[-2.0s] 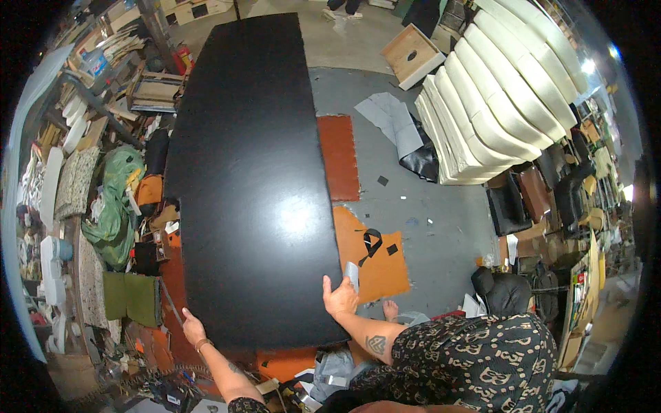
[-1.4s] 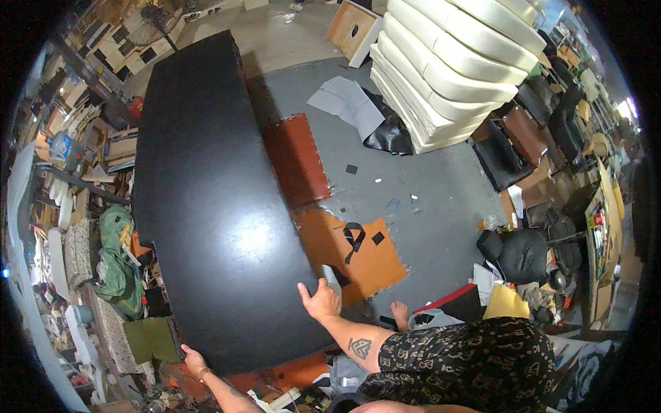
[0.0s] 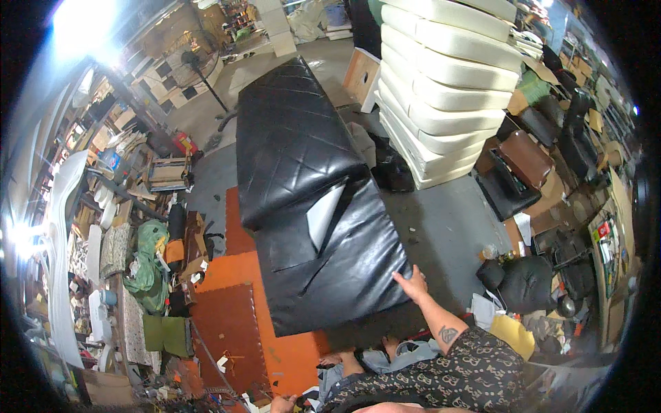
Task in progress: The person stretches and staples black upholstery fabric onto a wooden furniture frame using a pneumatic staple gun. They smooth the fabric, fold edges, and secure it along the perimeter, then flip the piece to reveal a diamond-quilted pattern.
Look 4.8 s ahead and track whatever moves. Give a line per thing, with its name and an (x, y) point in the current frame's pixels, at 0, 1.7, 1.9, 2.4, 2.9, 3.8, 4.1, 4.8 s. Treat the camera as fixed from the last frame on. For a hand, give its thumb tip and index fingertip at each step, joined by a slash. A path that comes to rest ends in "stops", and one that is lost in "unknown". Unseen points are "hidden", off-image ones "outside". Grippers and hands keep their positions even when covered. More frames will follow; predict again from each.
black quilted upholstered bench: (310, 186) (373, 165) stops
left hand: (296, 392)/(292, 393) (211, 376)/(212, 378) (207, 363)/(208, 366) (177, 271)/(179, 274) (193, 191)/(194, 194) (185, 89)/(182, 96) (173, 55)/(168, 58) (165, 58)/(166, 60)
right hand: (394, 275)/(418, 266) (288, 286)/(302, 285) (297, 277)/(311, 280) (233, 204)/(244, 201) (286, 194)/(303, 200) (312, 145)/(323, 151) (293, 130)/(299, 135) (256, 113)/(261, 117)

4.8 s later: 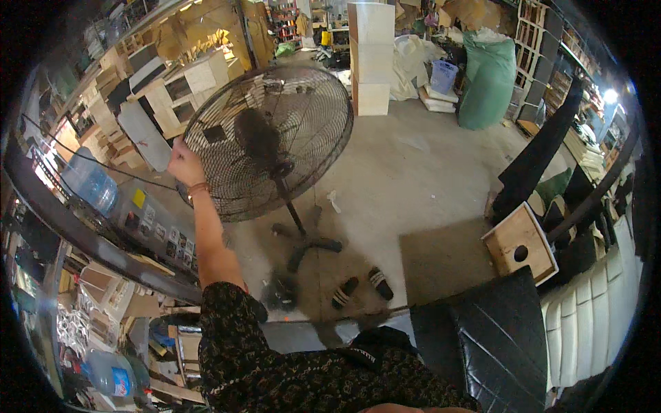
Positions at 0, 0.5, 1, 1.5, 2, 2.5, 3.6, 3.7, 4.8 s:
black pedestal fan: (266, 142) (259, 148) (256, 154) (257, 154) (263, 162) (264, 164) (332, 158) stops
left hand: (180, 138)/(182, 137) (161, 163)/(162, 157) (150, 175)/(149, 169) (149, 172)/(157, 166) (153, 167)/(161, 161) (152, 169)/(160, 163) (382, 138)/(389, 120) (394, 141)/(401, 123) (520, 260)/(511, 259)
right hand: (428, 351)/(432, 355) (436, 287)/(441, 288) (434, 262)/(430, 266) (350, 103)/(350, 98) (286, 125)/(284, 127) (284, 122)/(279, 123) (392, 367)/(391, 371) (393, 369)/(392, 373) (426, 340)/(418, 331)

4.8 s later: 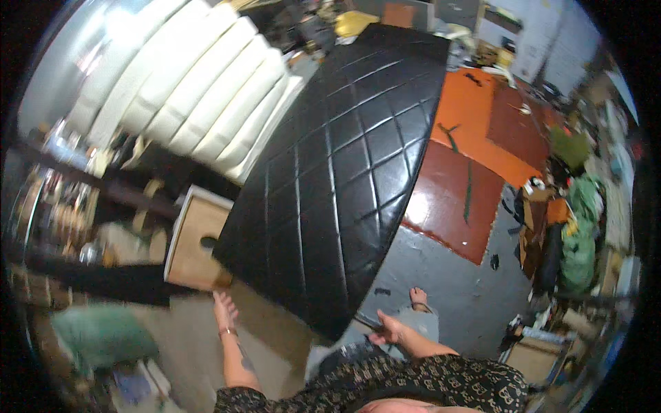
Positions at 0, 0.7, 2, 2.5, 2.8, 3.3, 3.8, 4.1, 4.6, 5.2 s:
black quilted upholstered bench: (346, 165) (353, 185) (414, 202) (400, 203) stops
left hand: (214, 292)/(223, 294) (215, 260)/(228, 259) (349, 269)/(335, 250) (400, 267)/(382, 252) (453, 293)/(448, 271) (382, 215)/(364, 205) (294, 304)/(288, 308) (318, 305)/(297, 311) (418, 205)/(397, 197) (416, 206)/(395, 196)
right hand: (377, 310)/(374, 320) (358, 323)/(345, 322) (460, 206)/(475, 193) (452, 323)/(476, 310) (464, 242)/(479, 227) (442, 206)/(452, 185) (441, 211)/(451, 190) (431, 236)/(437, 215) (459, 157)/(457, 140) (454, 130)/(446, 117)

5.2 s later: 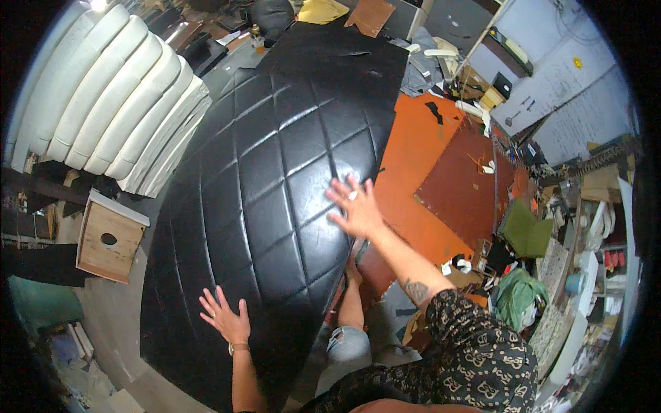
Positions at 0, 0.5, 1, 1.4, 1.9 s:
left hand: (241, 302)/(217, 288) (224, 284)/(201, 284) (165, 246)/(156, 257) (237, 176)/(211, 180) (174, 172)/(162, 174)
right hand: (331, 218)/(328, 194) (343, 111)/(357, 102) (197, 160)/(193, 146) (248, 76)/(258, 71) (288, 98)/(288, 77)

